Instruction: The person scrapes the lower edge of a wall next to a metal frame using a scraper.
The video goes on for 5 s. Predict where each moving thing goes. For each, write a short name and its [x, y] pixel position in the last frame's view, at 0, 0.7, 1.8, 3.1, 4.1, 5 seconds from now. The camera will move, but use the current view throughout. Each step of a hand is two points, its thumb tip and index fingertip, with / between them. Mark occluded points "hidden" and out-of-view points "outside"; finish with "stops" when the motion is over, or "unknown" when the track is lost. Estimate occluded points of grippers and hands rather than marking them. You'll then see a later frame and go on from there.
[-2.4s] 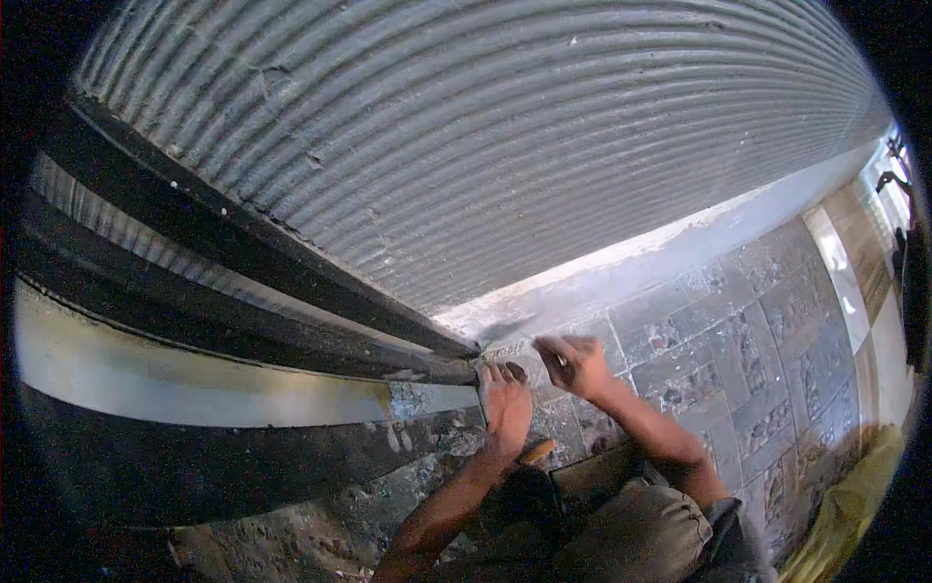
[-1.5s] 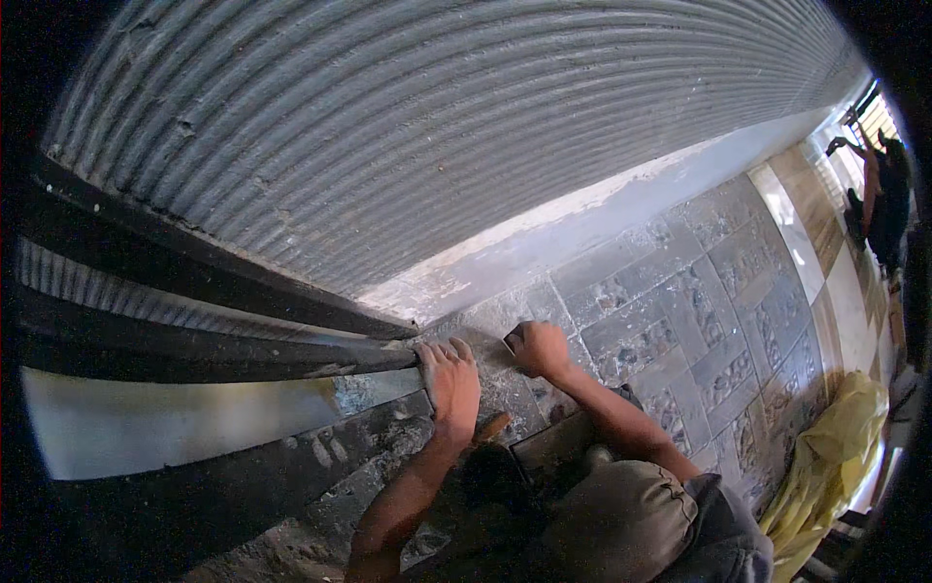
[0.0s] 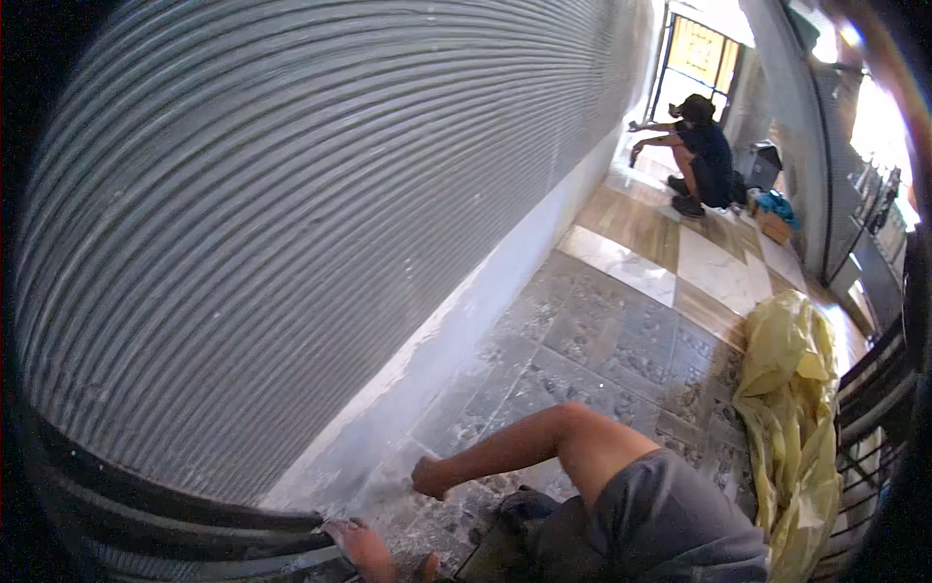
right hand: [449, 492]/[435, 486] [433, 500]/[425, 496] [430, 499]/[421, 496] [424, 496]/[417, 488] [426, 489]/[418, 481] [425, 488]/[417, 480]

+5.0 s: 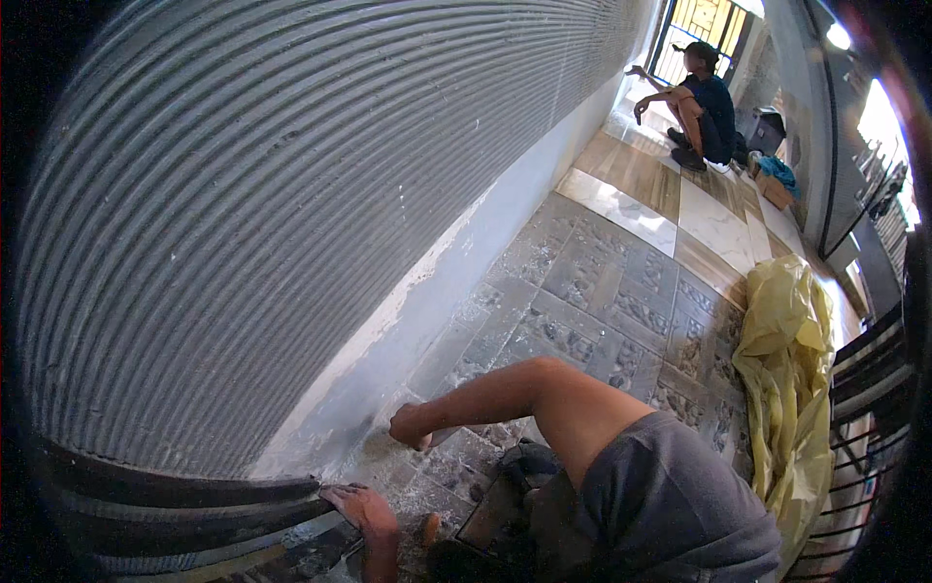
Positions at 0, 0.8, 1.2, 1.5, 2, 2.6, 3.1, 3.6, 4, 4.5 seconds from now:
flat metal scraper: [382, 439] [381, 438] [382, 441] [381, 443] [378, 442] [379, 441] [383, 443] [386, 460] [356, 479] [359, 478]
left hand: [367, 494]/[343, 482] [360, 487]/[341, 481] [367, 480]/[341, 481] [371, 482]/[345, 484] [371, 479]/[352, 486] [370, 479]/[351, 485] [373, 478]/[354, 485] [405, 494]/[390, 493] stops
right hand: [423, 443]/[414, 435] [421, 445]/[412, 437] [424, 447]/[414, 440] [423, 451]/[411, 443] [424, 451]/[412, 445] [424, 448]/[410, 442] [427, 450]/[415, 445] [417, 451]/[414, 448] [388, 477]/[382, 468] [376, 480]/[379, 468]

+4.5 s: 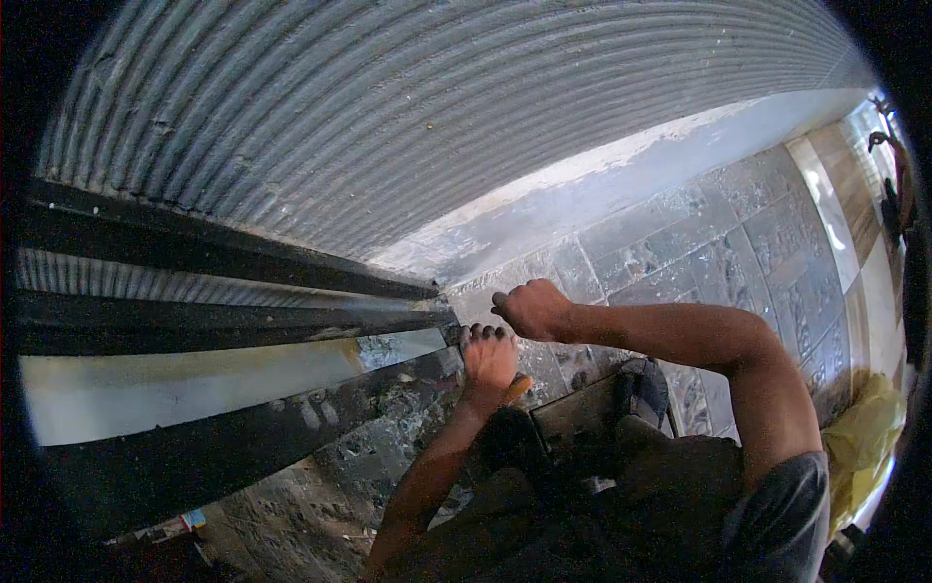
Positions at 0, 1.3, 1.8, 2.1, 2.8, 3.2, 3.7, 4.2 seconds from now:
flat metal scraper: [484, 306] [512, 314] [512, 314] [513, 317] [518, 313] stops
left hand: [516, 342]/[501, 332] [412, 321]/[428, 311] [431, 307]/[449, 313] [424, 306]/[444, 314] [405, 307]/[417, 311] [412, 317]/[418, 310] stops
right hand: [499, 317]/[509, 306] [549, 333]/[545, 323] [547, 333]/[545, 322] [548, 334]/[545, 323] [552, 330]/[551, 321] [542, 327]/[548, 318] [548, 326]/[555, 320] [554, 328]/[555, 321]

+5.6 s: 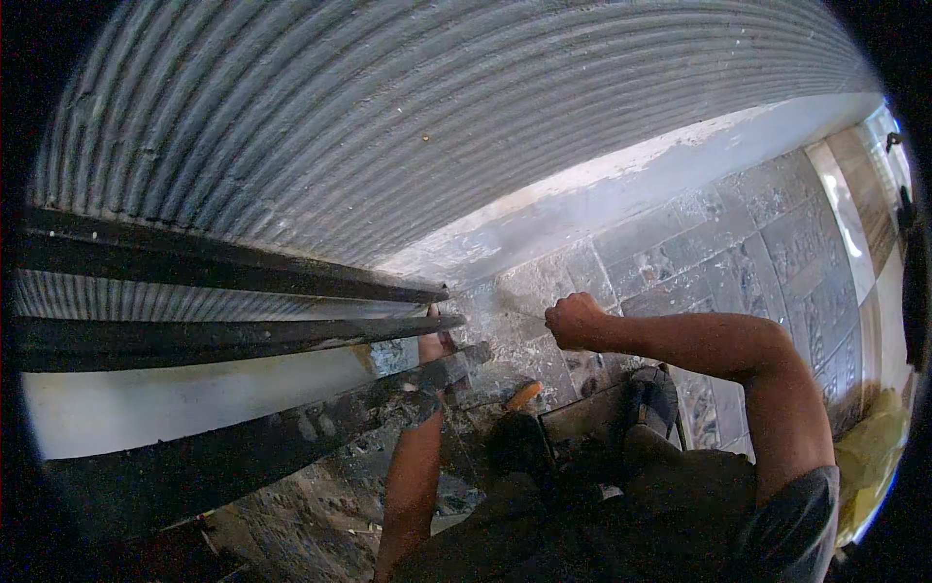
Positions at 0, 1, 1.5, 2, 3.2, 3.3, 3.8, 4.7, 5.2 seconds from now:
flat metal scraper: [529, 313] [530, 312] [533, 312] [533, 311] [532, 313] [532, 313] [461, 267] [520, 338] [560, 293]
left hand: [440, 312]/[448, 309] [443, 319]/[438, 308] [429, 320]/[427, 300] [431, 314]/[432, 299] [430, 316]/[436, 309] [428, 319]/[434, 312] [458, 361]/[461, 361] [545, 376]/[508, 324] [502, 381]/[493, 359]
right hand: [555, 331]/[563, 325] [560, 330]/[564, 323] [553, 328]/[564, 321] [554, 329]/[564, 321] [554, 330]/[563, 322] [554, 327]/[563, 319] [503, 289]/[504, 280] [532, 352]/[541, 345] [549, 290]/[527, 262]

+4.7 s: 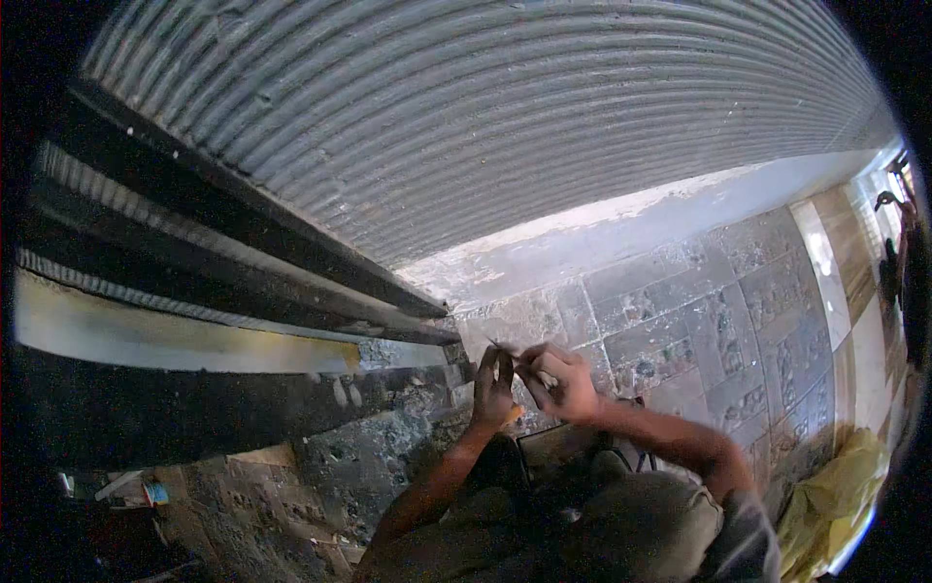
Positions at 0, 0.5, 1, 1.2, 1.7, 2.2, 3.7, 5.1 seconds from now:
flat metal scraper: [513, 357] [561, 310] [557, 298] [440, 301] [479, 283] [478, 282] [610, 335] [529, 293]
left hand: [530, 398]/[499, 346] [492, 396]/[485, 375] [505, 377]/[494, 358] [495, 366]/[475, 347] [489, 361]/[465, 334] [458, 337]/[451, 307] [477, 337]/[435, 313] [478, 340]/[439, 312]
right hand: [526, 367]/[535, 362] [551, 308]/[537, 280] [557, 307]/[545, 279] [473, 321]/[461, 290] [517, 309]/[512, 282] [513, 320]/[507, 280] [589, 354]/[597, 320] [550, 325]/[548, 290]

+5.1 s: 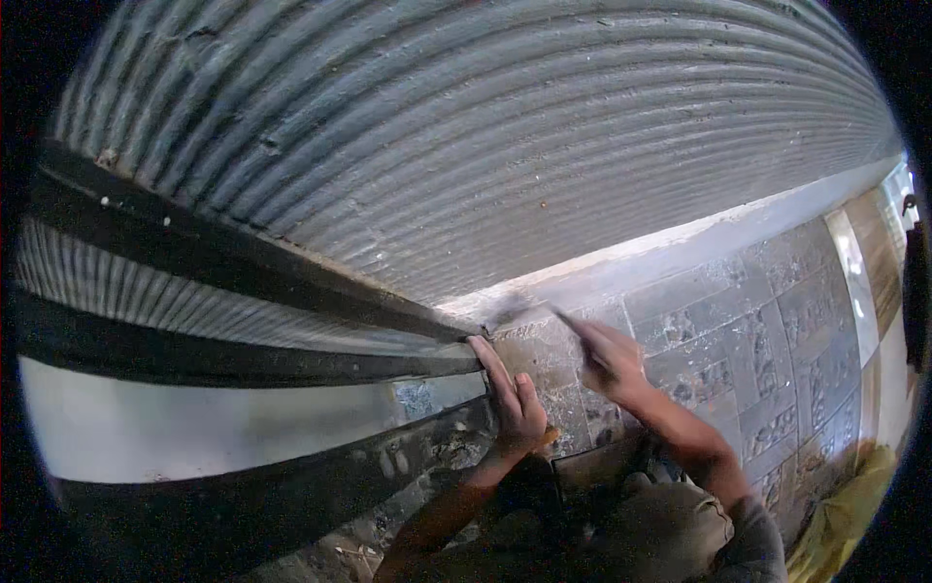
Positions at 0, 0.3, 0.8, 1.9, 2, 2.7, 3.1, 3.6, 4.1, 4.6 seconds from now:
flat metal scraper: [574, 325] [628, 353] [594, 350] [526, 354] [582, 363] [617, 376] [533, 374] [552, 393] [597, 335] [645, 386]
left hand: [520, 372]/[479, 341] [522, 372]/[481, 341] [526, 373]/[480, 343] [523, 370]/[478, 342] [523, 372]/[479, 343] [523, 372]/[480, 344] [522, 369]/[477, 342] [525, 371]/[506, 338] [530, 376]/[494, 340] [524, 378]/[483, 339]
right hand: [594, 357]/[595, 324] [638, 362]/[634, 350] [601, 372]/[603, 349] [531, 361]/[522, 340] [592, 387]/[592, 365] [615, 392]/[610, 372] [537, 378]/[533, 363] [549, 404]/[543, 399] [582, 348]/[576, 318] [644, 394]/[647, 364]

